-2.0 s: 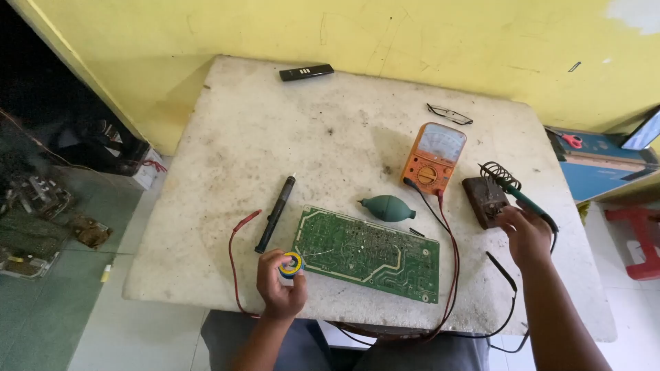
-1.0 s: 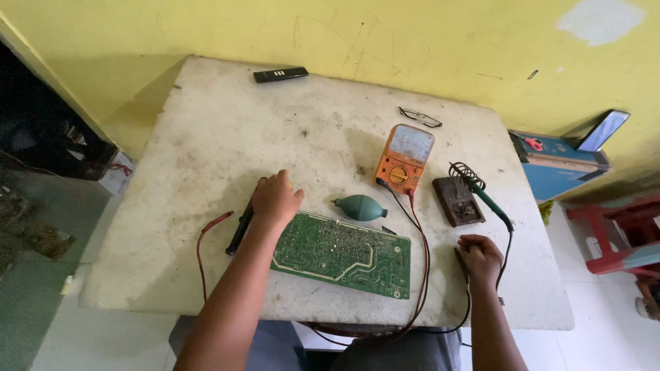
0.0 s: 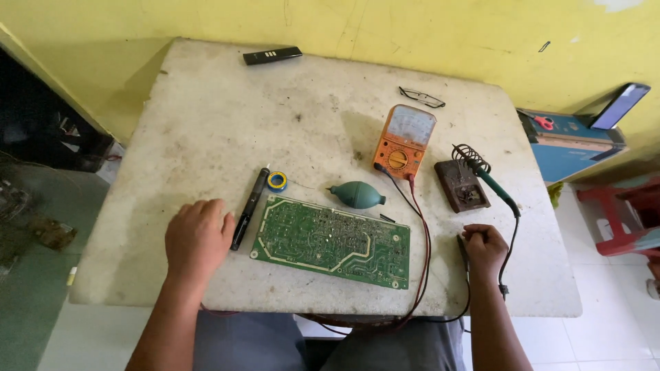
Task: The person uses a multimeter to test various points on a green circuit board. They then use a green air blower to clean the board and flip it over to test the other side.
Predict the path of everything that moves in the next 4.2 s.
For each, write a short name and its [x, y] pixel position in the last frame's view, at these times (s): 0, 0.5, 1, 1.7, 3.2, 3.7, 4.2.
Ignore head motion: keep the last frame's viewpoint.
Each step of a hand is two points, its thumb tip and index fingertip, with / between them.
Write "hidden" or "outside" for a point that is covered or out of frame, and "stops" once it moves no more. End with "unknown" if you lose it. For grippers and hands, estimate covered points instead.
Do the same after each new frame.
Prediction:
red multimeter probe: [198, 212] [211, 209] [211, 203] [339, 242] [350, 213] stops
black multimeter probe: [463, 251] [463, 251] [463, 251] [469, 247] [418, 224] stops
left hand: [228, 218]/[219, 211] [221, 221]/[212, 214] [203, 208]/[208, 210] [338, 264]/[341, 253] [342, 256]/[343, 247] stops
right hand: [477, 238]/[465, 229] [475, 238]/[463, 233] [475, 238]/[462, 234] [464, 248]/[465, 239] [411, 245]/[416, 244] stops

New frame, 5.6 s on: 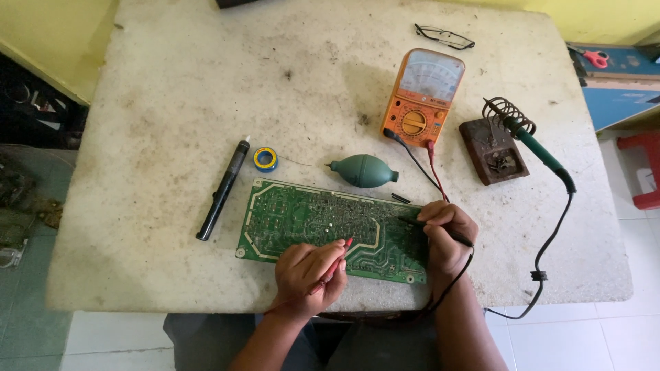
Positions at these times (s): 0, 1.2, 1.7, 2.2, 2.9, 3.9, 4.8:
black multimeter probe: [437, 229] [437, 229] [437, 229] [437, 229] [425, 238] [405, 245] [403, 243]
right hand: [427, 232]/[434, 232] [428, 232]/[434, 232] [428, 233]/[434, 232] [429, 233]/[435, 232] [421, 235]/[427, 240] [393, 240]/[399, 246] [394, 241]/[399, 244]

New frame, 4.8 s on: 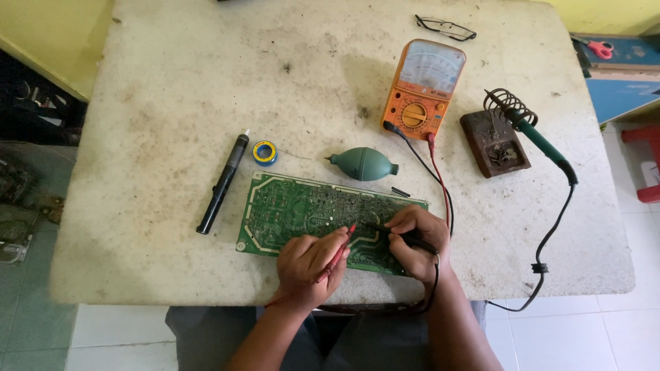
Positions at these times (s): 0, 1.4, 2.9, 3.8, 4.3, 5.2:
red multimeter probe: [338, 254] [338, 253] [326, 255] stops
left hand: [346, 247]/[345, 234] [347, 247]/[346, 234] [335, 247]/[333, 238] stops

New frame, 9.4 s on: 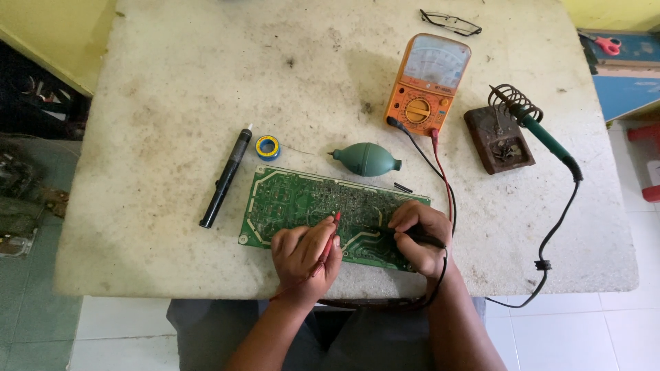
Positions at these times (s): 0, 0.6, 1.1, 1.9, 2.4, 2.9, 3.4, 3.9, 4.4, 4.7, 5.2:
black multimeter probe: [408, 234] [411, 227] [383, 222] stops
right hand: [395, 233]/[401, 234] [398, 225]/[401, 224] [374, 224]/[378, 219] [373, 225]/[376, 223] [372, 226]/[375, 223] [373, 226]/[376, 223] stops

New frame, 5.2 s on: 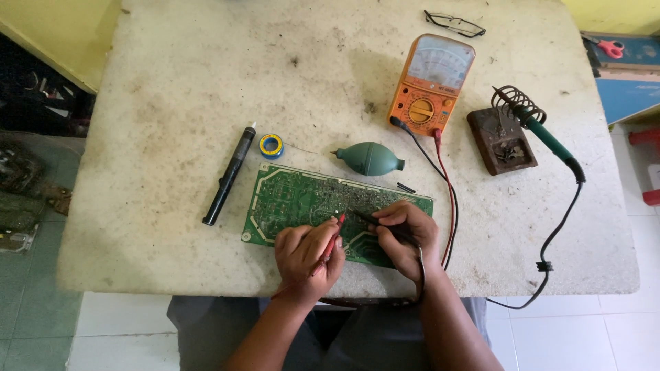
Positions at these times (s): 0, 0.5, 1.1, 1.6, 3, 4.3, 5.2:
right hand: [377, 228]/[382, 226] [376, 227]/[379, 225] [376, 226]/[380, 225] [376, 227]/[380, 225] [377, 227]/[381, 225] [392, 223]/[395, 223] [389, 225]/[394, 227]

